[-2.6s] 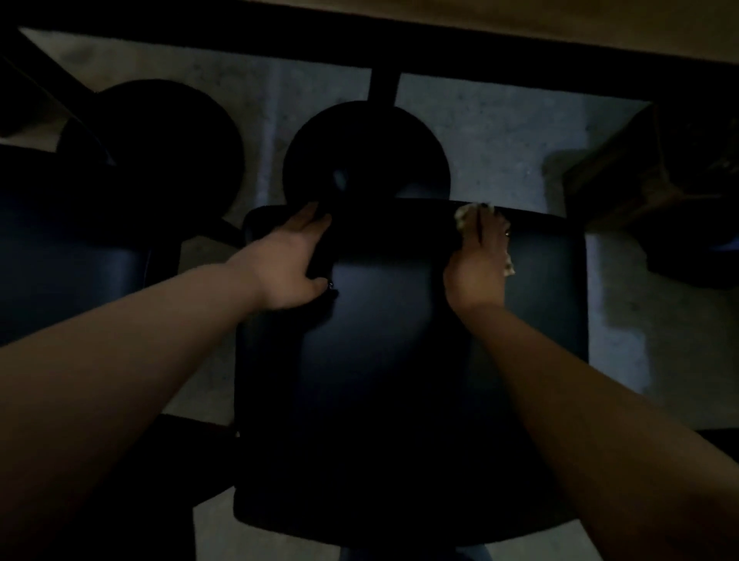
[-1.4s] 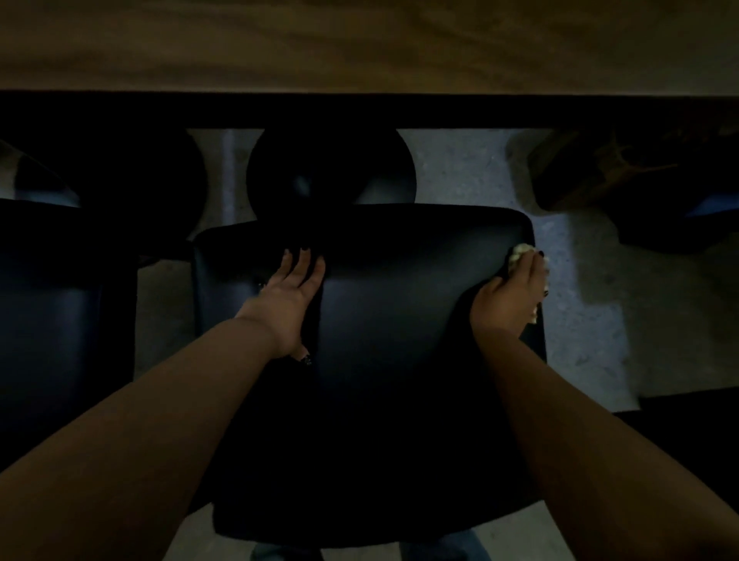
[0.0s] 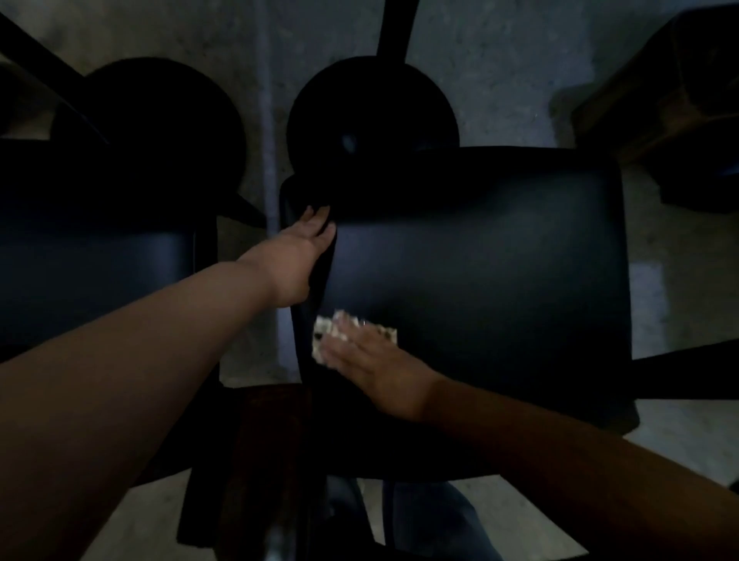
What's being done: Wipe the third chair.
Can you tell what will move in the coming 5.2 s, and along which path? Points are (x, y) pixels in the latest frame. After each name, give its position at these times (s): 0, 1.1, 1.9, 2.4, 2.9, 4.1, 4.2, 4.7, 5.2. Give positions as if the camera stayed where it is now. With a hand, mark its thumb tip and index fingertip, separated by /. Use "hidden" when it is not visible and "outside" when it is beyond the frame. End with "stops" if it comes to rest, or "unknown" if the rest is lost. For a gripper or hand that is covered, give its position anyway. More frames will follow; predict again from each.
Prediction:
yellow-green checkered cloth: (349, 340) (592, 247) (598, 331) (632, 413) (489, 310) (524, 355) (526, 352) (587, 395) (580, 426)
left hand: (298, 278)/(329, 215) (456, 301)/(479, 217) (448, 313)/(486, 230) (429, 330)/(484, 249) (397, 303)/(464, 238) (512, 381)/(551, 349) (514, 372)/(552, 350) (578, 431)/(620, 410) (562, 426)/(602, 407)
right hand: (355, 366)/(326, 347) (576, 274)/(586, 228) (575, 328)/(619, 304) (611, 411)/(640, 421) (459, 323)/(496, 283) outside/(676, 492) outside/(668, 495) outside/(644, 498) outside/(642, 490)

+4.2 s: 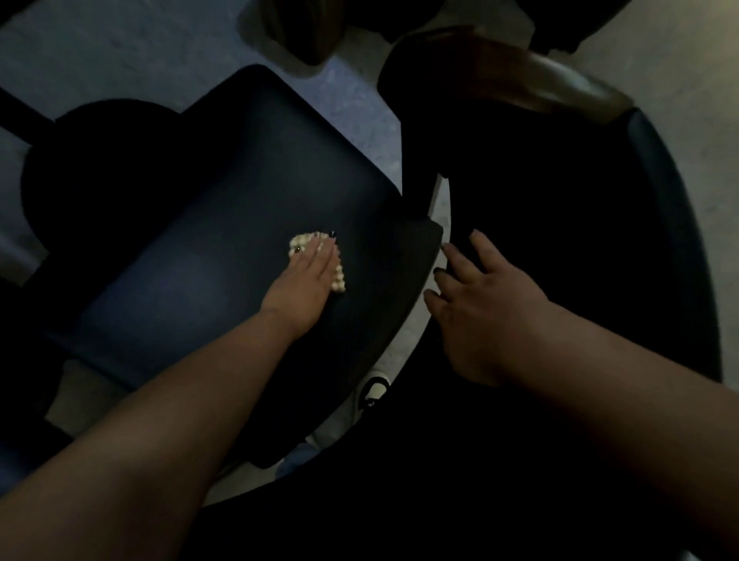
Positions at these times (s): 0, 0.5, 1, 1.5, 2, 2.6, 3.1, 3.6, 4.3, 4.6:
yellow-green checkered cloth: (318, 259) (384, 248) (398, 271) (319, 398) (250, 405) (231, 402) (237, 390) (339, 196) (268, 167) (141, 270)
left hand: (322, 280)/(333, 242) (396, 276)/(409, 238) (387, 282)/(400, 245) (298, 397)/(336, 390) (177, 373)/(203, 287) (170, 396)/(200, 297) (172, 393)/(192, 290) (174, 390)/(194, 288) (147, 357)/(88, 260) (145, 355)/(85, 262)
right hand: (431, 326)/(417, 278) (434, 342)/(422, 289) (434, 341)/(417, 286) (403, 335)/(401, 289) (276, 407)/(245, 389) (254, 419)/(226, 394) (257, 396)/(228, 385) (336, 223)/(352, 183) (279, 198)/(277, 151) (166, 288)/(151, 248)

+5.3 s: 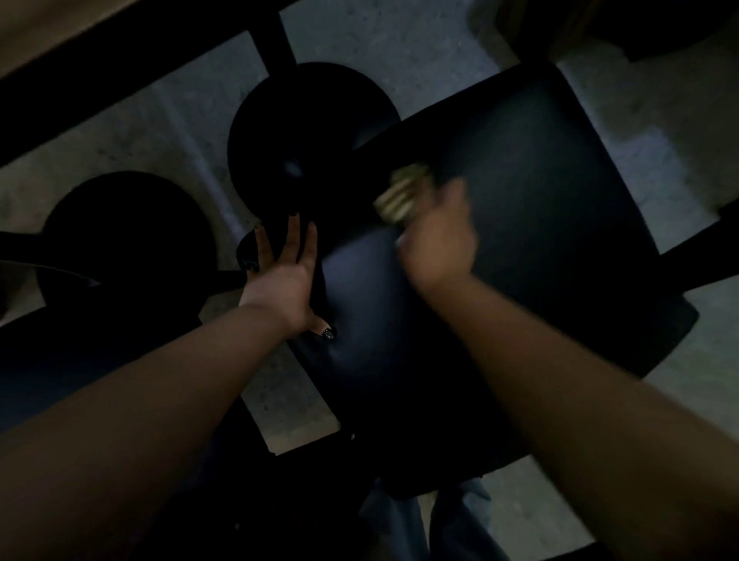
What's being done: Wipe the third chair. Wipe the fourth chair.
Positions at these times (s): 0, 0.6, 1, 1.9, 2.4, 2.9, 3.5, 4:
yellow-green checkered cloth: (403, 196) (582, 157) (420, 242) hidden hidden hidden hidden hidden
right hand: (418, 221)/(425, 187) (588, 178)/(605, 149) (420, 279)/(434, 225) unknown

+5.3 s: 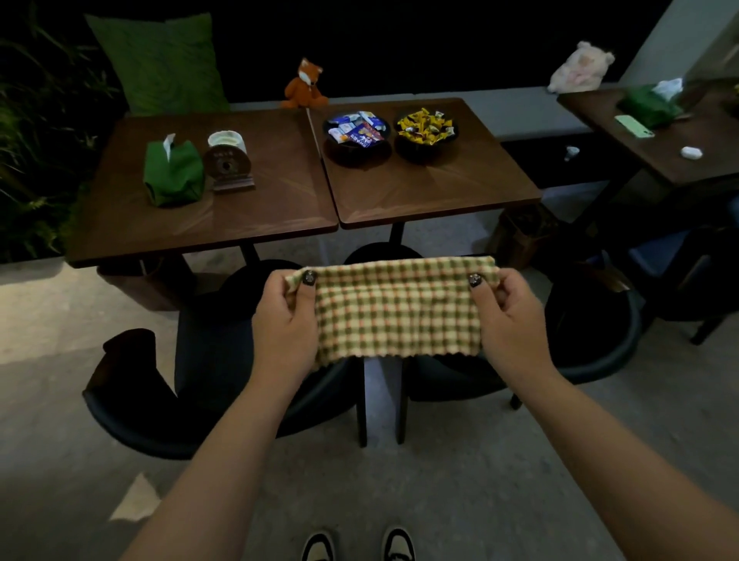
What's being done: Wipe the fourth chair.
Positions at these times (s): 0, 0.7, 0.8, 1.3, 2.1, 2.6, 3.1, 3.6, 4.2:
yellow-green checkered cloth: (396, 309) (357, 331) (359, 343) (429, 309) (339, 335) (333, 323) (341, 310) (334, 300) (359, 308)
left hand: (306, 274)/(314, 287) (340, 294)/(354, 300) (332, 307)/(343, 307) (298, 329)/(310, 336) (324, 348)/(320, 357) (319, 351)/(314, 357) (318, 361)/(319, 355) (333, 339)/(333, 338) (344, 324)/(337, 311)
right hand: (476, 278)/(469, 284) (370, 351)/(349, 318) (395, 334)/(393, 298) (431, 296)/(439, 294) (338, 323)/(332, 320) (330, 313)/(334, 315) (337, 347)/(343, 337) (330, 299)/(332, 306) (357, 314)/(346, 318)

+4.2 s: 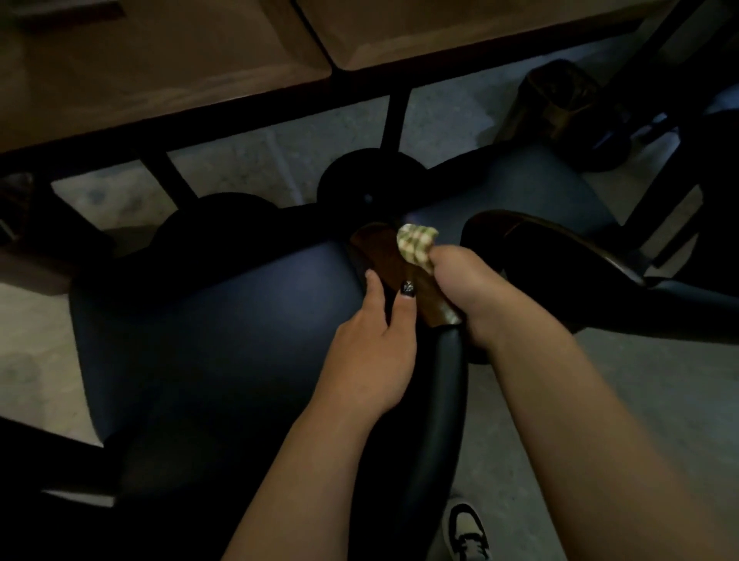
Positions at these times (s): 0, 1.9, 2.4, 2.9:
yellow-green checkered cloth: (418, 246) (433, 251) (410, 440) (394, 504)
left hand: (403, 288)/(373, 258) (415, 351)/(413, 378) unknown
right hand: (414, 259)/(394, 272) (450, 255)/(427, 273) (446, 414)/(439, 457) (427, 481)/(433, 520)

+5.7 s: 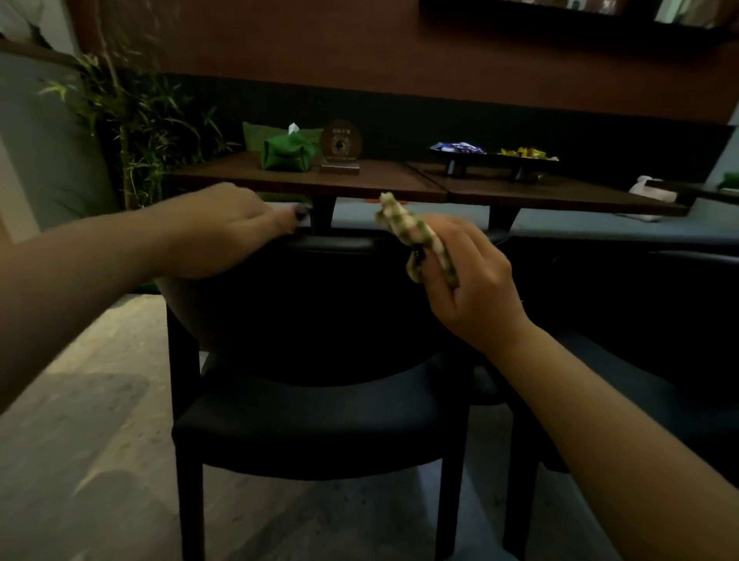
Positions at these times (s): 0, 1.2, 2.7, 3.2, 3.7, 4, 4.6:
yellow-green checkered cloth: (416, 237) (488, 307) (515, 234) (514, 246) (480, 306) (471, 271) (400, 308)
left hand: (318, 207)/(284, 252) (497, 232)/(453, 252) (493, 231)/(451, 254) (437, 326)/(446, 265) (327, 358)/(343, 341) (323, 364)/(350, 348) (325, 362)/(351, 347)
right hand: (426, 239)/(419, 219) (476, 316)/(485, 296) (511, 253)/(528, 226) (510, 258)/(524, 231) (471, 321)/(491, 288) (462, 298)/(470, 256) (410, 325)/(396, 293)

